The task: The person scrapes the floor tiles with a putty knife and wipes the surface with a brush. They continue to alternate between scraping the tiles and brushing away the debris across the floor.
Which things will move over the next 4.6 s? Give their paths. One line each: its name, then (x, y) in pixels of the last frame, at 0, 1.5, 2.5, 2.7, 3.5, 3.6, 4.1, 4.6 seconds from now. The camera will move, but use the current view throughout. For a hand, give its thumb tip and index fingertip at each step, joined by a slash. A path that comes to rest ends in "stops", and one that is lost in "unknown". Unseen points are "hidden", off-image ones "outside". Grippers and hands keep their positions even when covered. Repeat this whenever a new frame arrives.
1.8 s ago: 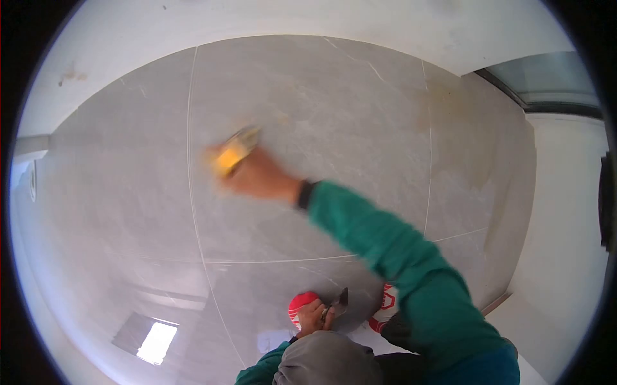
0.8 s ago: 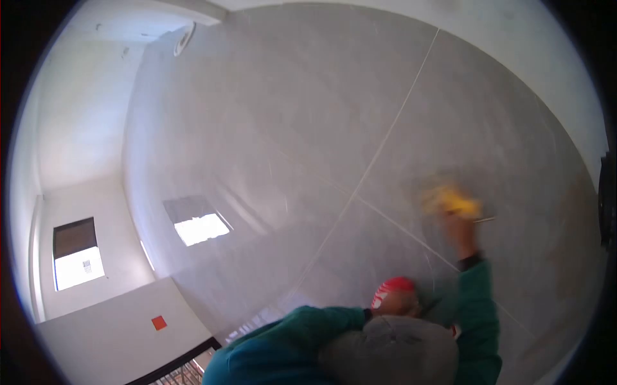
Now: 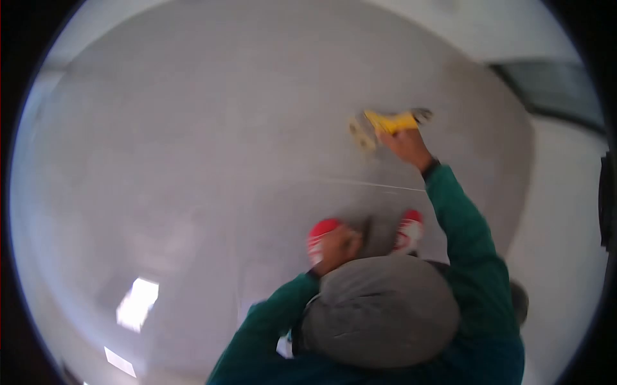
yellow brush bunched with a narrow scraper: (380, 124) (482, 72) (514, 114) (487, 146) (511, 127) (518, 104) (510, 111) (502, 121)
wide metal putty knife: (364, 234) (381, 242) (437, 183) (449, 177) (450, 179) (454, 179) (455, 182) (450, 185)
left hand: (359, 237)/(355, 240) (371, 237)/(372, 243) (435, 172)/(431, 178) (448, 164)/(443, 172) (449, 166)/(443, 175) (454, 167)/(447, 175) (454, 168)/(448, 177) (449, 173)/(444, 185)
right hand: (382, 137)/(383, 129) (480, 73)/(480, 65) (511, 114)/(508, 112) (490, 144)/(486, 140) (514, 133)/(514, 131) (520, 114)/(521, 113) (511, 119)/(511, 117) (500, 125)/(499, 124)

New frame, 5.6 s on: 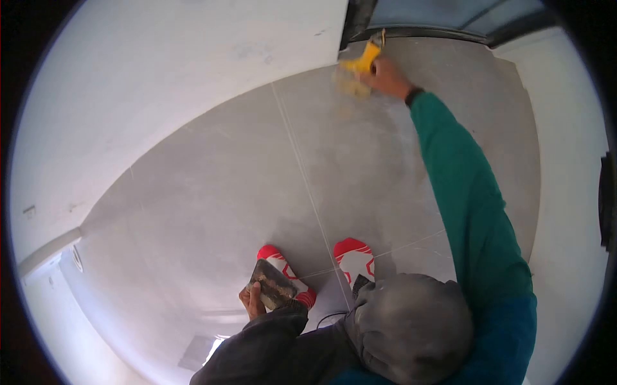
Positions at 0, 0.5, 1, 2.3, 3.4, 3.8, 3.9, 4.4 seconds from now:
yellow brush bunched with a narrow scraper: (363, 64) (325, 144) (341, 79) (487, 292) (456, 318) (483, 143) (498, 173) (440, 358)
wide metal putty knife: (270, 286) (273, 280) (268, 285) (277, 259) (232, 331) (307, 303) (330, 319) (372, 296)
left hand: (256, 284)/(264, 286) (256, 279)/(262, 282) (255, 284)/(263, 286) (262, 254)/(266, 260) (186, 334)/(189, 293) (307, 319)/(276, 286) (329, 351)/(296, 302) (368, 315)/(351, 288)
right hand: (359, 83)/(365, 76) (308, 156)/(310, 135) (325, 80)/(330, 68) (486, 288)/(489, 282) (453, 306)/(461, 304) (473, 148)/(474, 150) (490, 172)/(490, 168) (443, 353)/(436, 356)

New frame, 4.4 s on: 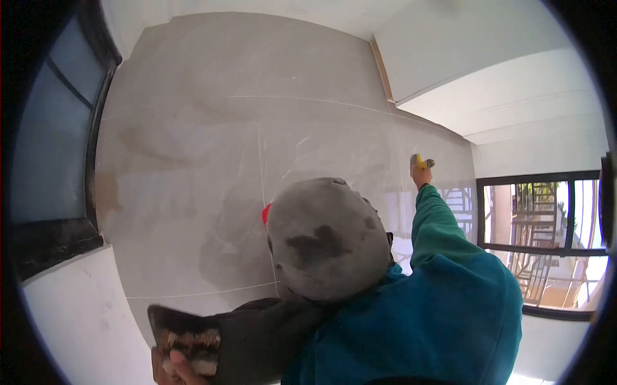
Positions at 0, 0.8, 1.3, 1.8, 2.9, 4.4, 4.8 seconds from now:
yellow brush bunched with a narrow scraper: (419, 162) (216, 80) (345, 120) (265, 88) (353, 89) (327, 52) (346, 55)
wide metal putty knife: (187, 341) (127, 253) (172, 284) (155, 157) (107, 131) (92, 143) (89, 155)
left hand: (177, 359)/(179, 350) (119, 254)/(132, 280) (135, 268)/(155, 301) (163, 161)/(160, 165) (105, 136)/(100, 150) (81, 134)/(79, 141) (80, 145)/(69, 151)
right hand: (412, 159)/(416, 165) (223, 89)/(226, 89) (338, 124)/(345, 120) (249, 103)/(251, 96) (343, 97)/(339, 86) (322, 59)/(331, 51) (340, 60)/(346, 58)

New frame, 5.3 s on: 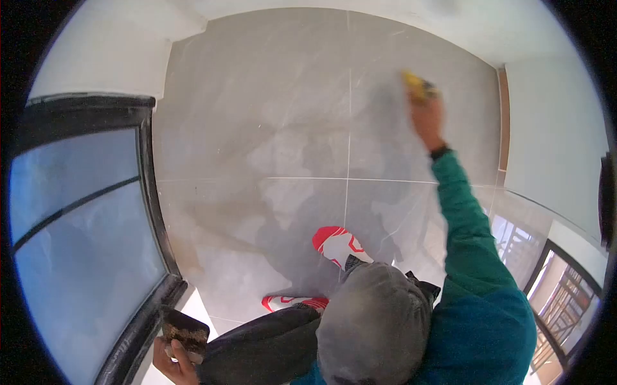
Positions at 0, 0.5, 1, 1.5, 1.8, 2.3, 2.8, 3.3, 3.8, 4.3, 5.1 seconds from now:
yellow brush bunched with a narrow scraper: (416, 86) (257, 138) (239, 197) (301, 187) (173, 214) (174, 215) (235, 252) (214, 275) (180, 271) (169, 260) (420, 104)
wide metal putty knife: (184, 335) (195, 344) (196, 339) (197, 361) (190, 375) (191, 375) (196, 380) outside outside outside (160, 339)
left hand: (171, 341)/(154, 335) (185, 352)/(182, 345) (196, 350)/(194, 355) (210, 373)/(202, 377) (211, 382)/(203, 382) outside outside outside outside outside (163, 343)/(159, 336)
right hand: (406, 96)/(410, 89) (275, 147)/(273, 133) (248, 204)/(250, 192) (288, 198)/(286, 173) (185, 226)/(175, 213) (179, 216)/(177, 204) (233, 249)/(229, 241) (211, 273)/(206, 262) (183, 270)/(179, 261) (177, 258)/(173, 249) (411, 104)/(412, 99)

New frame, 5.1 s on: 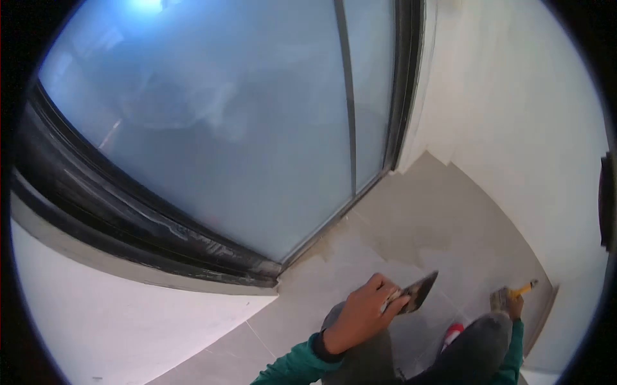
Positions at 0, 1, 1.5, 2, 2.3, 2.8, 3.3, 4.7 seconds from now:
yellow brush bunched with a narrow scraper: (512, 295) (552, 294) (549, 294) (552, 296) (553, 295) (548, 277) (543, 275) (511, 270)
wide metal putty knife: (415, 294) (411, 283) (464, 257) (473, 246) (469, 254) (463, 274) (473, 278) (498, 244)
left hand: (406, 299)/(395, 293) (419, 278)/(398, 271) (473, 252)/(461, 245) (484, 252)/(472, 246) (480, 250)/(468, 245) (470, 261)/(461, 261) (479, 272)/(469, 272) (504, 232)/(495, 231)
right hand: (509, 292)/(509, 290) (547, 300)/(557, 291) (545, 299)/(554, 293) (548, 300)/(556, 295) (548, 295)/(556, 292) (543, 275)/(547, 273) (538, 274)/(546, 269) (507, 273)/(511, 268)

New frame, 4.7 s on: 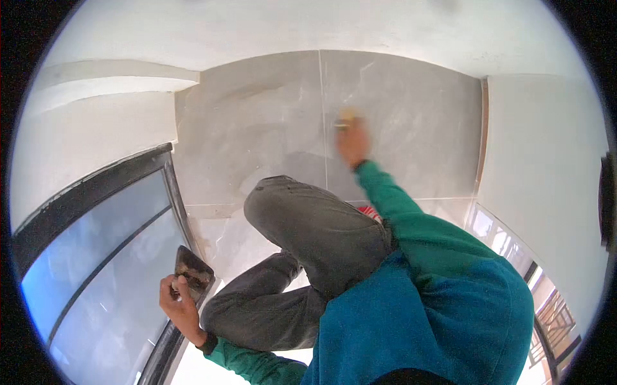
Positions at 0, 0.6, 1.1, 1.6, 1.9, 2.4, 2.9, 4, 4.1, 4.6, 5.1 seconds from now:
yellow brush bunched with a narrow scraper: (346, 118) (414, 135) (449, 193) (446, 175) (412, 137) (459, 202) (462, 97) (465, 72) (453, 73) (425, 66) (395, 57)
wide metal putty knife: (192, 275) (186, 280) (184, 268) (178, 262) (180, 248) (181, 244) (191, 260) (202, 286) (202, 282) (194, 272) (198, 287)
left hand: (180, 278)/(177, 280) (175, 280)/(175, 281) (172, 268)/(170, 270) (167, 261)/(166, 262) (169, 249)/(164, 247) (168, 240)/(165, 243) (179, 258)/(178, 265) (197, 291)/(196, 292) (195, 287)/(195, 289) (186, 273)/(185, 280) (192, 298)/(190, 302)
right hand: (342, 127)/(346, 115) (404, 141)/(413, 140) (435, 193)/(440, 189) (438, 177)/(443, 170) (403, 151)/(412, 143) (452, 200)/(462, 202) (458, 101)/(474, 100) (460, 81)/(470, 72) (446, 79)/(453, 69) (420, 73)/(431, 65) (386, 61)/(395, 53)

